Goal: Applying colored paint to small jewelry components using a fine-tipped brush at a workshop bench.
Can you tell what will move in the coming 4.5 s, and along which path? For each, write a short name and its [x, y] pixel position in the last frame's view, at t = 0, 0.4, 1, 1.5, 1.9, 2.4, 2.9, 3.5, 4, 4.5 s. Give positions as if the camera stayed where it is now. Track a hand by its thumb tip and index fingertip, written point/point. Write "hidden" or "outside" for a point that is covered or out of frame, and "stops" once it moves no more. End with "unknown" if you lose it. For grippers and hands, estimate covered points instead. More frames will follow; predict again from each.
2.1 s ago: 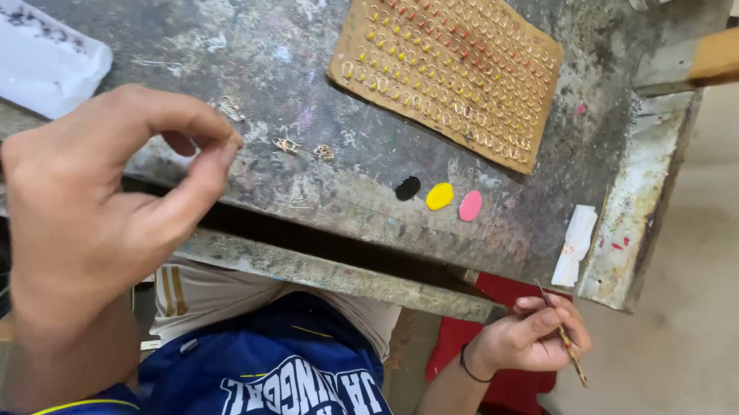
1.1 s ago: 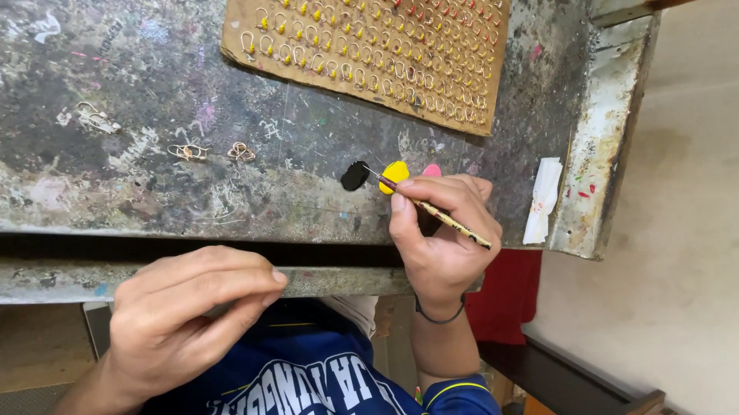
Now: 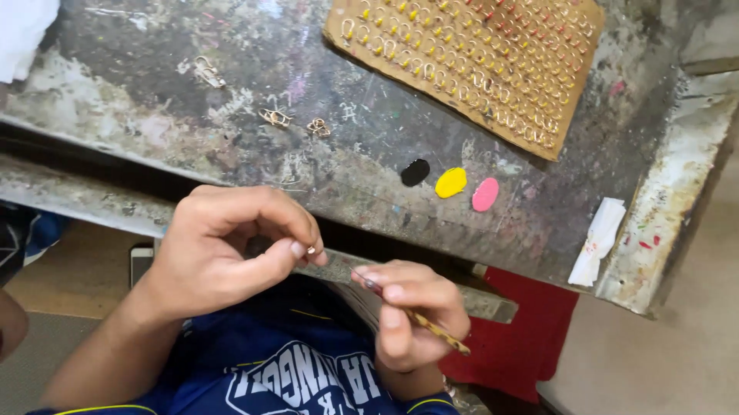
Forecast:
fine-tipped paint brush: [413, 316] [381, 301] [375, 296] [374, 295] [374, 295] [374, 296] [373, 296] [370, 295] [370, 295] [593, 303]
left hand: [309, 241]/[307, 250] [303, 250]/[296, 251] [300, 249]/[286, 255] [298, 248]/[284, 252] [300, 249]/[283, 254] [301, 247]/[284, 253] [298, 250]/[282, 254] [296, 248]/[283, 253] [293, 249]/[283, 255] [306, 239]/[303, 242]
right hand: [389, 302]/[391, 293] [342, 283]/[365, 284] [334, 281]/[356, 281] [333, 281]/[354, 280] [333, 281]/[354, 280] [333, 279]/[353, 280] [333, 283]/[354, 281] [328, 281]/[352, 279] [330, 281]/[351, 281] [592, 262]/[598, 280]

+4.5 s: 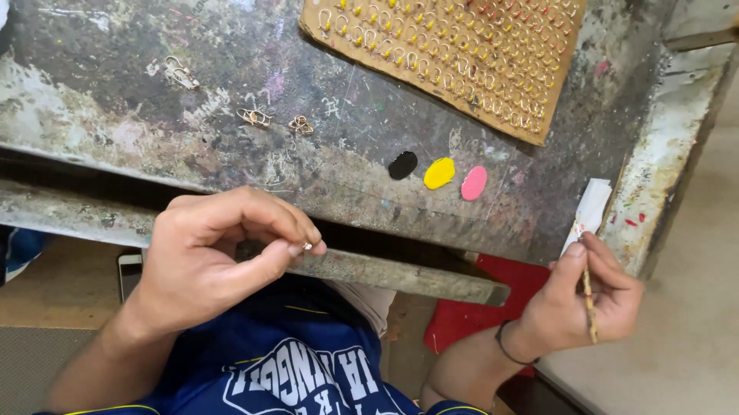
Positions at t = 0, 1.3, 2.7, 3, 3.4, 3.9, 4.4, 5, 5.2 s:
fine-tipped paint brush: [587, 286] [531, 243] [390, 297] [380, 284] [381, 284] [381, 284] [380, 284] [379, 283] [402, 293]
small gold earring hook: [307, 246] [320, 234] [316, 237] stops
left hand: [300, 242]/[297, 245] [314, 231]/[314, 238] [308, 235]/[299, 243] [304, 235]/[294, 245] [307, 234]/[298, 243] stops
right hand: [584, 245]/[591, 263] [505, 215]/[509, 219] [357, 277]/[377, 278] [347, 264]/[370, 272] [347, 264]/[369, 269] [347, 266]/[371, 270] [347, 266]/[369, 270] [348, 266]/[369, 268] [372, 273]/[393, 271]

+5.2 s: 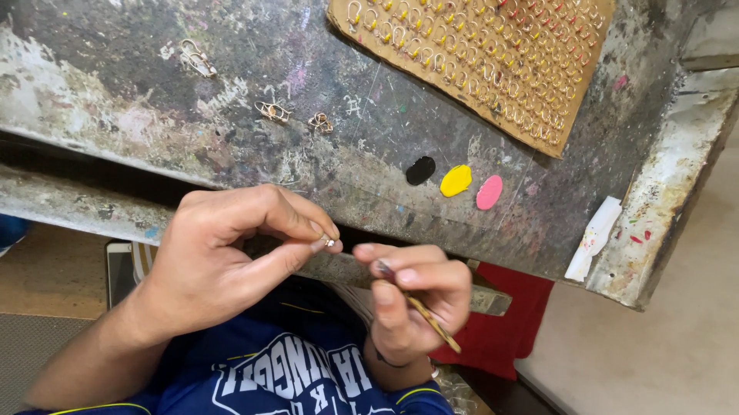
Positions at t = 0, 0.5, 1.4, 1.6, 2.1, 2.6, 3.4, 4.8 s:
fine-tipped paint brush: [416, 304] [526, 246] [443, 298] [402, 294] [393, 289] [395, 290] [585, 286] [535, 256]
folded white tissue: [593, 239] [593, 239] [593, 239] [593, 239] [593, 239] [593, 239] [608, 232] [597, 243]
right hand: [385, 282]/[406, 281] [497, 218]/[500, 219] [415, 282]/[422, 276] [365, 275]/[387, 280] [354, 271]/[374, 274] [358, 273]/[379, 274] [585, 262]/[589, 267] [517, 233]/[521, 239]

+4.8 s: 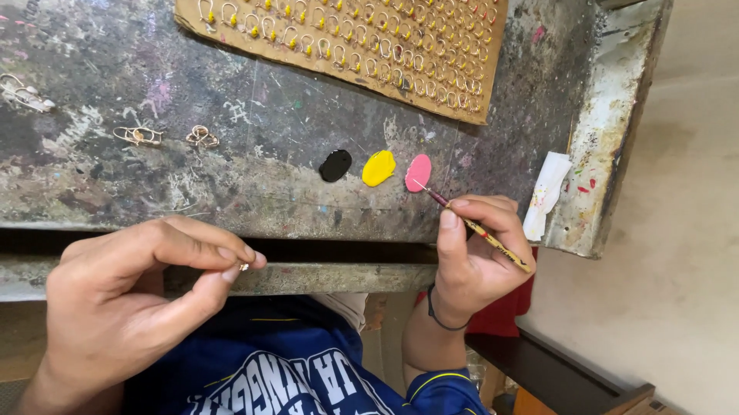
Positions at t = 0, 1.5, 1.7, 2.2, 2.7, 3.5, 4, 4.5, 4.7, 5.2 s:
fine-tipped paint brush: [473, 227] [332, 291] stops
right hand: [451, 207]/[457, 212] [289, 276]/[310, 278] stops

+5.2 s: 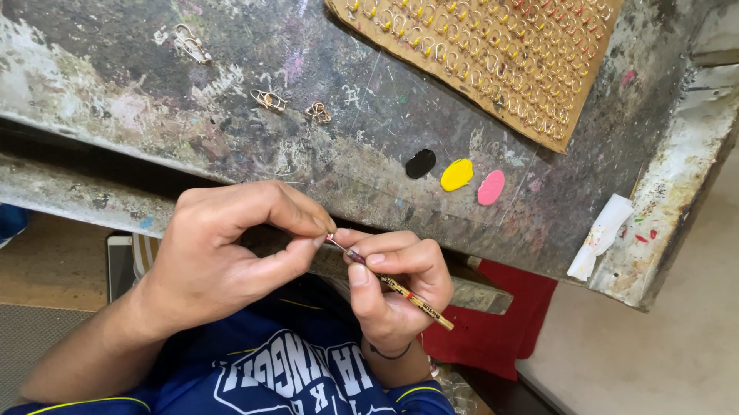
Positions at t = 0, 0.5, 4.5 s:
fine-tipped paint brush: [393, 285] [396, 281] [617, 383]
right hand: [358, 261]/[376, 268] [360, 258]/[380, 264] [599, 349]/[621, 328]

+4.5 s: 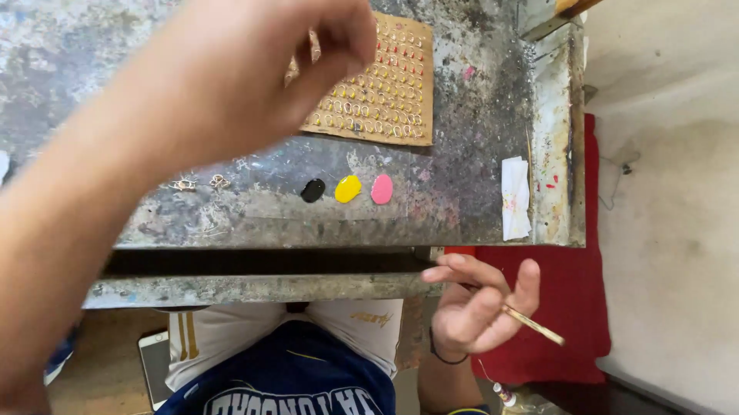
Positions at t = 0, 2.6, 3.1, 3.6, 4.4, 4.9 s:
fine-tipped paint brush: [514, 314] [400, 331] [399, 328] [402, 323] [379, 313] [380, 313]
tangled gold earring hooks: [219, 182] [219, 182] [219, 182] hidden hidden [211, 201]
right hand: [496, 291]/[500, 266] [361, 305]/[361, 296] [359, 302]/[361, 292] [412, 327]/[362, 312] [377, 318]/[345, 303] [379, 317]/[349, 302]

